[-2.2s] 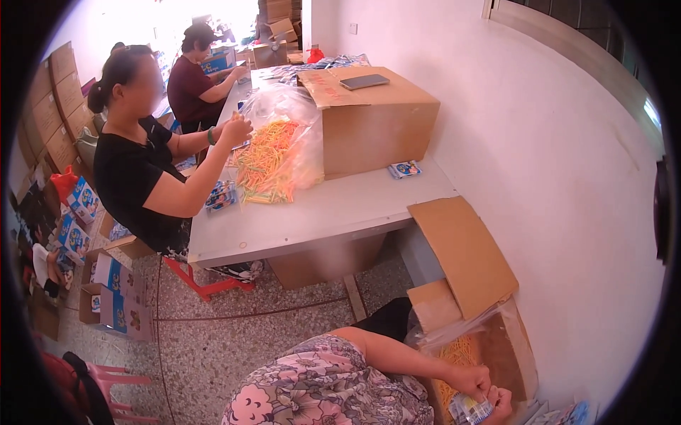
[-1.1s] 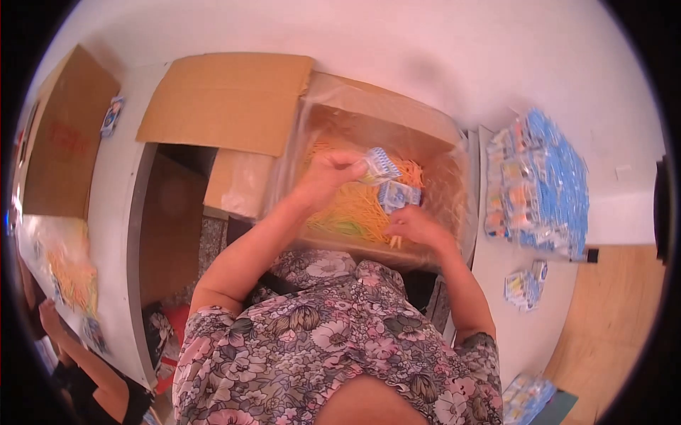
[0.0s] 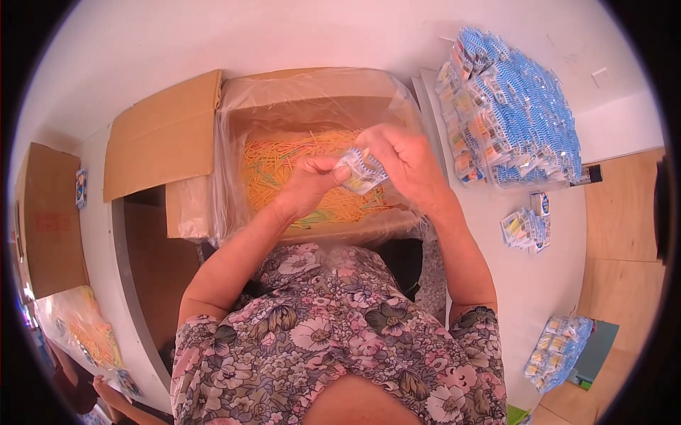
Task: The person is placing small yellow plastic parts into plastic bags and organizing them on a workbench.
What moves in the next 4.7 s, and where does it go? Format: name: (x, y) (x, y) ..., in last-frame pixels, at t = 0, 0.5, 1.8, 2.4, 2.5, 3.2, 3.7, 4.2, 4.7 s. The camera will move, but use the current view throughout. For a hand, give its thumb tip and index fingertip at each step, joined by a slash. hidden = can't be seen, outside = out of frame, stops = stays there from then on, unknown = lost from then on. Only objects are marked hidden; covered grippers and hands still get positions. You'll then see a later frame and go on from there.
small blue-and-white plastic bag: (362, 171) (394, 171) (516, 227) stops
small blue-and-white plastic bag: hidden hidden (365, 162) (375, 150) (360, 136) (301, 92) (299, 96) (317, 168) (346, 182)
left hand: (349, 174)/(357, 169) (383, 171)/(394, 169) (356, 162)/(355, 153) (363, 153)/(367, 149) (353, 144)/(359, 143) (288, 104)/(291, 99) (292, 107)/(297, 104) (307, 165)/(314, 161) (333, 176)/(338, 173)
right hand: (368, 145)/(370, 147) (406, 163)/(407, 149) (506, 224)/(512, 215) (403, 157)/(409, 143) (370, 140)/(376, 127) (315, 215)/(315, 216) (317, 220)/(316, 221) (325, 155)/(327, 157) (331, 150)/(332, 146)

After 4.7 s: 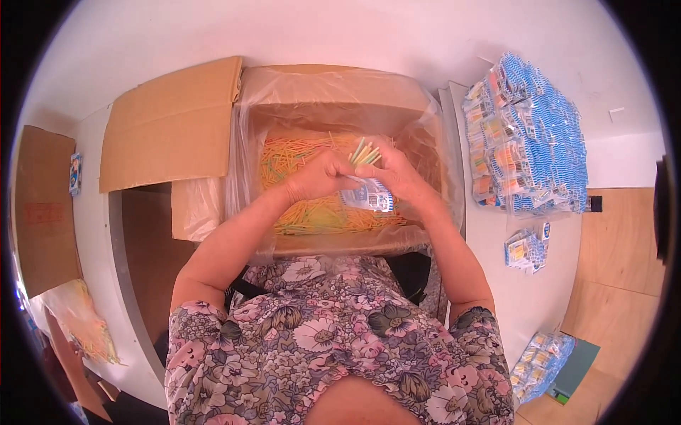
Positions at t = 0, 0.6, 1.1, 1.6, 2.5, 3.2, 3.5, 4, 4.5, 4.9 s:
small blue-and-white plastic bag: (367, 194) (368, 195) (378, 184) (376, 156) hidden hidden hidden (372, 158) (382, 165) (369, 169)
bunch of yellow-green plastic sticks: (365, 155) (362, 149) hidden hidden (369, 109) (376, 88) (349, 128) (354, 138) (370, 156) (375, 153)
left hand: (355, 187)/(360, 185) (359, 190)/(364, 186) (374, 179)/(382, 171) (371, 167)/(372, 162) (374, 132)/(363, 139) (378, 125)/(361, 127) (358, 164)/(339, 163) (360, 166)/(354, 170) (370, 170)/(369, 169) (377, 175)/(366, 171)
right hand: (357, 162)/(357, 156) (355, 152)/(361, 144) (360, 153)/(363, 148) (372, 128)/(381, 133) (336, 187)/(336, 180) (361, 143)/(367, 143) (368, 147)/(362, 138) (369, 185)/(358, 175) (379, 143)/(374, 138) (364, 135)/(371, 136)

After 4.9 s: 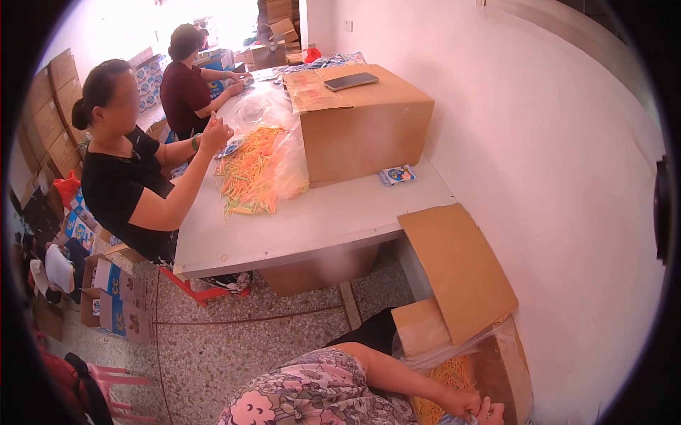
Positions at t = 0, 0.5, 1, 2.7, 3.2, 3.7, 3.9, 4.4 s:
small blue-and-white plastic bag: (468, 420) (470, 423) (473, 419) (469, 420) (469, 423) outside outside hidden
bunch of yellow-green plastic sticks: (485, 417) (479, 418) hidden outside outside hidden hidden hidden
left hand: outside/(464, 418) outside/(459, 424) outside/(461, 423) (462, 409)/(467, 410) (460, 414)/(466, 414) (461, 416)/(460, 419) (458, 409)/(457, 409) (448, 408)/(450, 407)
right hand: (489, 405)/(488, 408) (487, 410)/(487, 415) (483, 405)/(484, 407) outside (497, 420)/outside outside outside unknown

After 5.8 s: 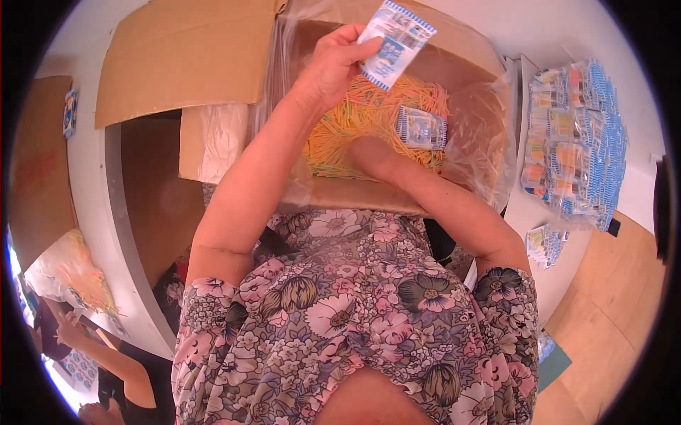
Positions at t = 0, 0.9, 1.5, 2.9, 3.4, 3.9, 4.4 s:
small blue-and-white plastic bag: (394, 42) (399, 105) (423, 141) (423, 120) (431, 125) (439, 120) (485, 197)
bunch of yellow plastic sticks: hidden hidden (434, 107) (449, 166) (483, 138) (455, 118) hidden
left hand: (379, 39)/(383, 36) (388, 93)/(391, 93) (406, 141)/(412, 138) (409, 117)/(415, 115) (409, 120)/(416, 114) (410, 119)/(417, 117) (398, 140)/(403, 129)
right hand: (356, 159)/(358, 159) (400, 117)/(399, 117) (415, 101)/(422, 104) (443, 150)/(445, 152) (480, 113)/(486, 128) (459, 102)/(463, 102) (493, 191)/(503, 178)

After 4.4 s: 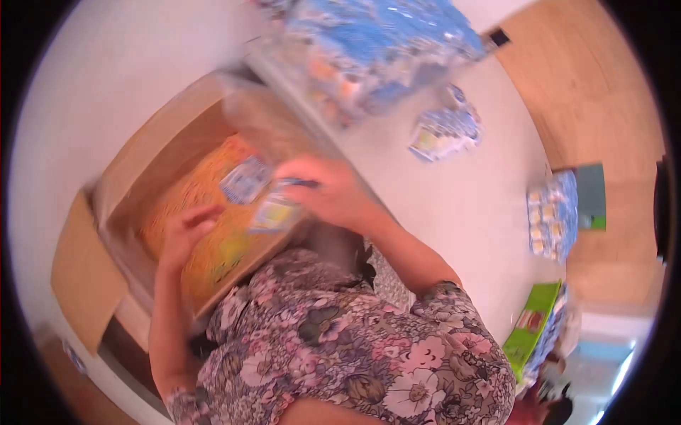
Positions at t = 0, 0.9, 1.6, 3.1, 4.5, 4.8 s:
small blue-and-white plastic bag: (277, 206) (430, 151) hidden hidden hidden hidden
small stack of filled plastic bags: (444, 134) (446, 142) (448, 158) (486, 71) hidden hidden
left hand: (216, 224)/(219, 208) (418, 162)/(425, 120) (427, 180)/(429, 136) (427, 61)/(426, 53) (246, 183)/(234, 172) (253, 179)/(243, 163)
right hand: (293, 186)/(289, 168) (464, 126)/(465, 129) (436, 182)/(452, 143) (473, 72)/(480, 69) (349, 187)/(348, 182) (327, 199)/(325, 193)

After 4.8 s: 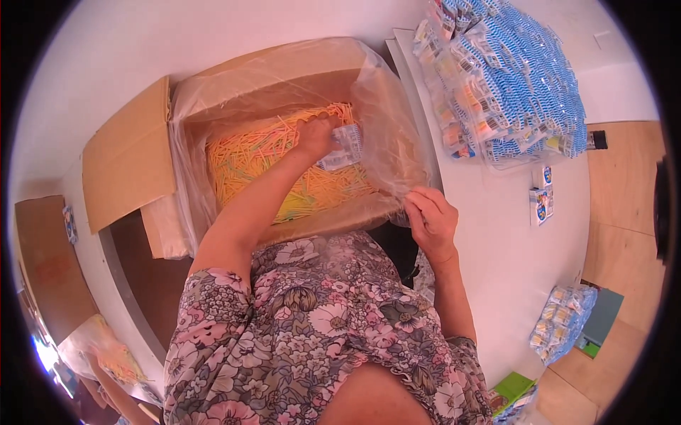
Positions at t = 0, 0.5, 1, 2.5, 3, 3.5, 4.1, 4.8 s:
small blue-and-white plastic bag: (340, 147) (342, 148) (345, 147) (258, 100) (310, 167) (310, 146) (313, 155) (303, 140)
bunch of yellow plastic sticks: hidden hidden hidden (289, 183) (301, 131) (357, 159) (351, 182) (343, 179)
left hand: (336, 149)/(334, 131) (346, 144)/(345, 134) (344, 135)/(345, 128) (248, 105)/(256, 100) (300, 166)/(305, 162) (297, 150)/(302, 147) (303, 154)/(309, 154) (295, 141)/(302, 142)
right hand: (408, 202)/(411, 196) (406, 191)/(407, 184) (411, 188)/(415, 180) (291, 190)/(293, 189) (295, 138)/(296, 136) (340, 140)/(348, 141) (336, 172)/(343, 171) (324, 169)/(336, 170)

